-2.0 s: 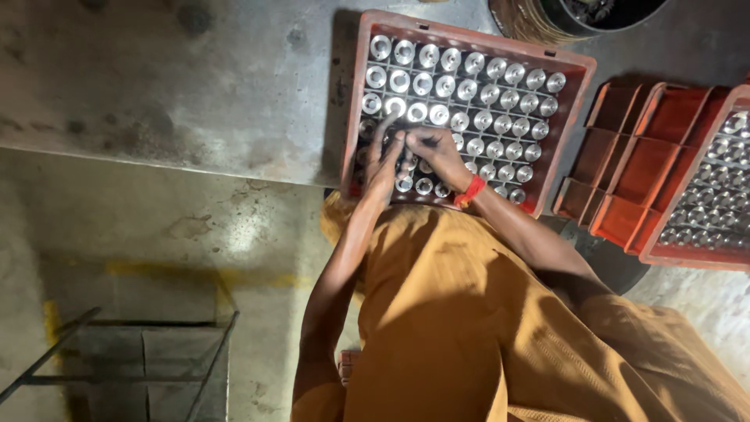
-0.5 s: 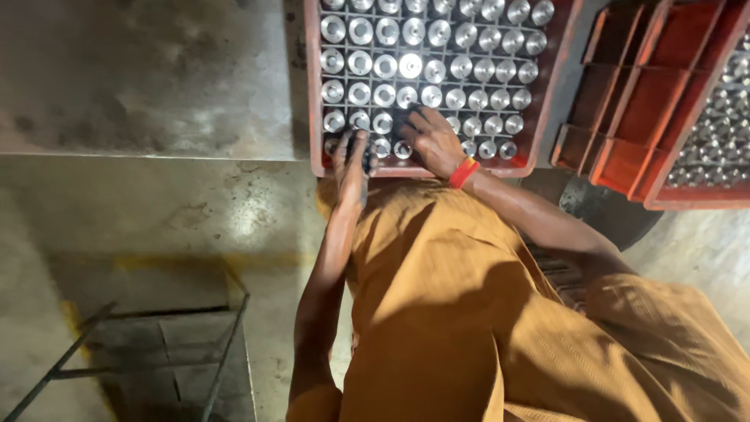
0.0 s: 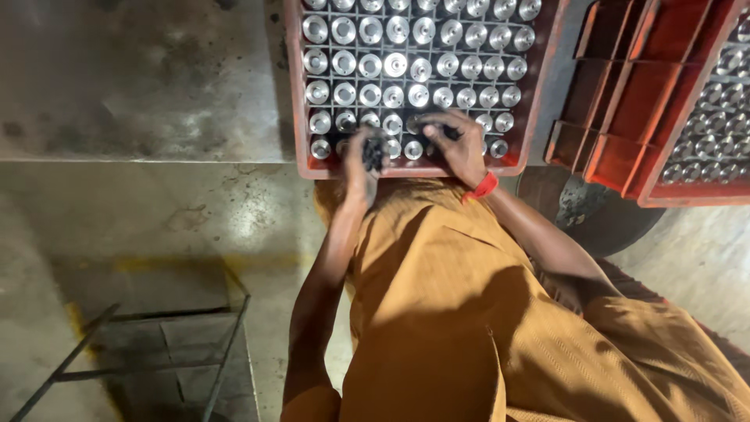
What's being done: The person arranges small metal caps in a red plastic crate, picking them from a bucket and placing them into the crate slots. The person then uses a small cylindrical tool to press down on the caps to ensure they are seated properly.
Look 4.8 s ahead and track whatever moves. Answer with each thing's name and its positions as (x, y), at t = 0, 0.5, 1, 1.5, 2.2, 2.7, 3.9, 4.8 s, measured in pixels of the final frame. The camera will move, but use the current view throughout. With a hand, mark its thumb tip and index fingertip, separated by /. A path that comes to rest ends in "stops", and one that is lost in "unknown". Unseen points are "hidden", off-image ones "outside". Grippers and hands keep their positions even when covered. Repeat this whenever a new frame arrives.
handful of small dark caps: (373, 152) (382, 160) (374, 143) (366, 125) (382, 150) (395, 152) (414, 152) (391, 148)
left hand: (368, 129)/(383, 132) (379, 136)/(389, 125) (385, 116)/(387, 116) (376, 88)/(377, 105) (381, 132)/(388, 128) (397, 128)/(405, 125) (422, 132)/(432, 131) (395, 125)/(403, 128)
right hand: (419, 134)/(418, 121) (419, 142)/(418, 118) (420, 136)/(418, 119) (393, 128)/(398, 114) (447, 140)/(448, 127) (447, 139)/(448, 119) (468, 146)/(470, 133) (426, 132)/(426, 115)

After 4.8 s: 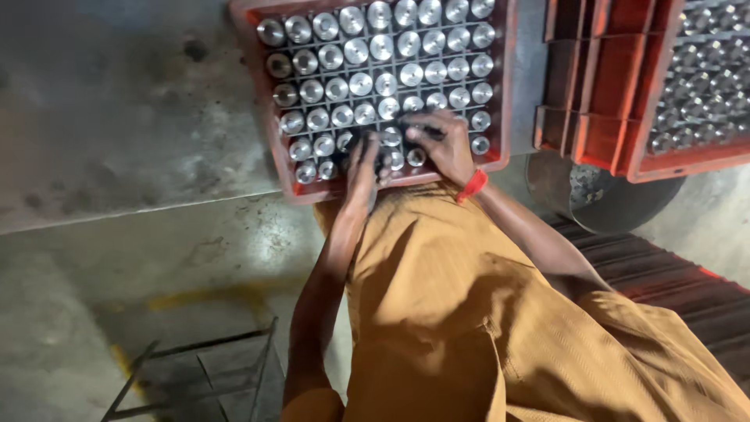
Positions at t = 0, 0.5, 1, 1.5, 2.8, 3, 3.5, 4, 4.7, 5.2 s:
handful of small dark caps: (379, 159) (349, 158) (357, 148) (343, 165) hidden hidden hidden hidden hidden hidden
left hand: (377, 136)/(387, 138) (341, 135)/(356, 134) (363, 142)/(367, 131) (343, 143)/(351, 132) (300, 139)/(350, 113) (291, 148)/(342, 116) (280, 154)/(332, 119) (313, 11)/outside outside outside
right hand: (408, 138)/(404, 122) (402, 125)/(400, 105) (375, 144)/(371, 130) (390, 121)/(378, 108) (359, 162)/(349, 145) (368, 121)/(368, 108) (382, 51)/(363, 46) (393, 55)/(398, 38) (431, 156)/(440, 145) (445, 153)/(455, 141)

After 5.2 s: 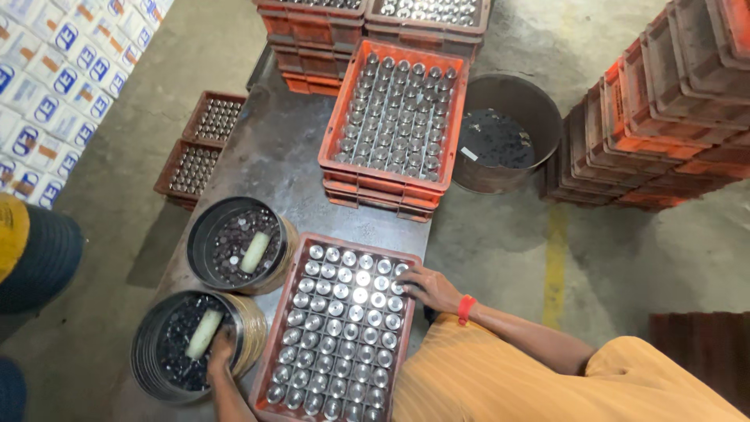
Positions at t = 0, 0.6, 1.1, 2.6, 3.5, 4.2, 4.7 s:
left hand: (242, 308)/(238, 304) (191, 344)/(194, 338) (347, 355)/(352, 347) (361, 363)/(361, 356) (351, 370)/(352, 363) (349, 366)/(350, 356) (348, 362)/(342, 349)
right hand: (405, 290)/(398, 280) (382, 294)/(375, 287) (357, 345)/(347, 344) (351, 308)/(340, 314) (328, 303)/(319, 311) (315, 309)/(307, 306) (322, 315)/(311, 310)

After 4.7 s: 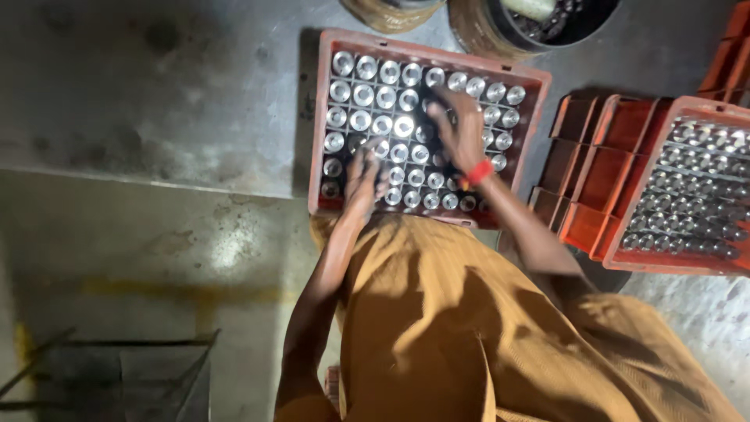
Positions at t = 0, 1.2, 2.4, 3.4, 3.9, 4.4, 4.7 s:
handful of small dark caps: (375, 173) (399, 177) hidden hidden hidden hidden hidden
left hand: (376, 153)/(384, 141) (409, 170)/(411, 167) (406, 10)/outside (408, 29)/outside outside outside (385, 142)/(386, 167)
right hand: (424, 112)/(428, 95) (420, 180)/(418, 164) (512, 128)/(532, 114) (513, 137)/(532, 127) (494, 141)/(514, 126) (496, 144)/(513, 131) (503, 148)/(519, 137)

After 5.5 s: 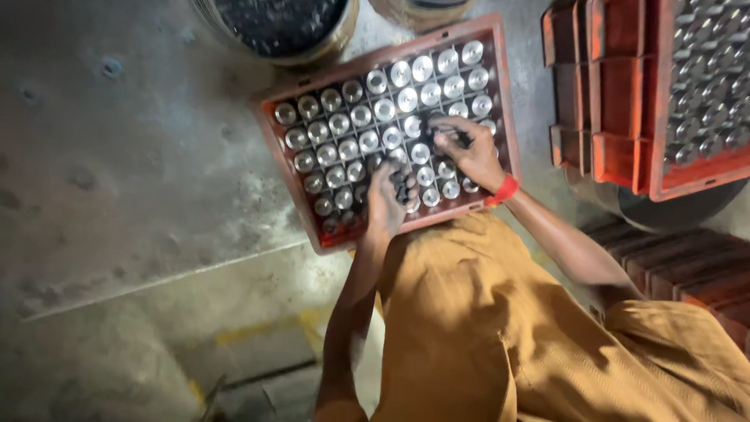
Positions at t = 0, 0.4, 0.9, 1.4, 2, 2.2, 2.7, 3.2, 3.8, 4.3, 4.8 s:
handful of small dark caps: (400, 184) (386, 184) (387, 194) (389, 189) (399, 188) (402, 200) (390, 201) (403, 198) (395, 198) (410, 180) (396, 186)
left hand: (385, 166)/(403, 172) (371, 168)/(391, 171) (368, 173)/(390, 185) (380, 174)/(389, 172) (406, 181)/(410, 167) (395, 178)/(410, 170) (376, 182)/(387, 183) (401, 176)/(416, 176) (391, 177)/(400, 176) (415, 172)/(413, 153) (385, 168)/(402, 155)
right hand: (439, 140)/(434, 126) (414, 104)/(412, 92) (411, 115)/(413, 97) (423, 77)/(414, 66) (409, 194)/(404, 174) (437, 173)/(434, 163) (452, 158)/(441, 146) (442, 162)/(437, 137) (442, 125)/(435, 115) (421, 172)/(415, 164) (437, 90)/(427, 79)

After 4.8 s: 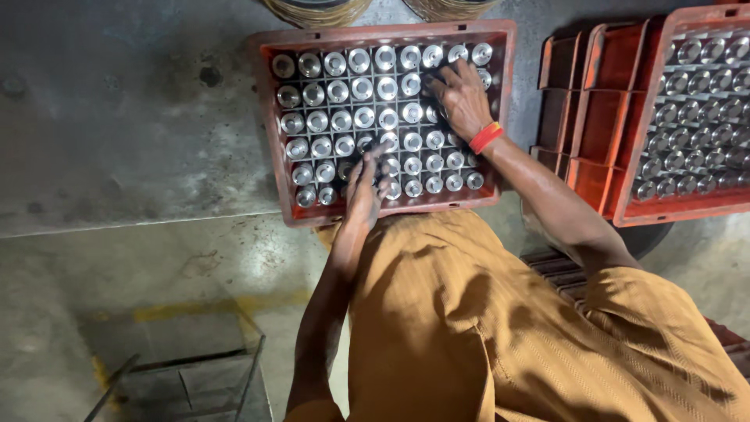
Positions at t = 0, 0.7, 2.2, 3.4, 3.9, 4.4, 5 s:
left hand: (370, 154)/(388, 146) (366, 157)/(377, 153) (338, 149)/(397, 126) (340, 127)/(366, 98) (304, 37)/(297, 45) unknown
right hand: (434, 90)/(427, 78) (444, 67)/(432, 50) (458, 150)/(452, 137) (455, 133)/(452, 118) (498, 111)/(501, 99) (498, 114)/(500, 103) (438, 157)/(434, 143)

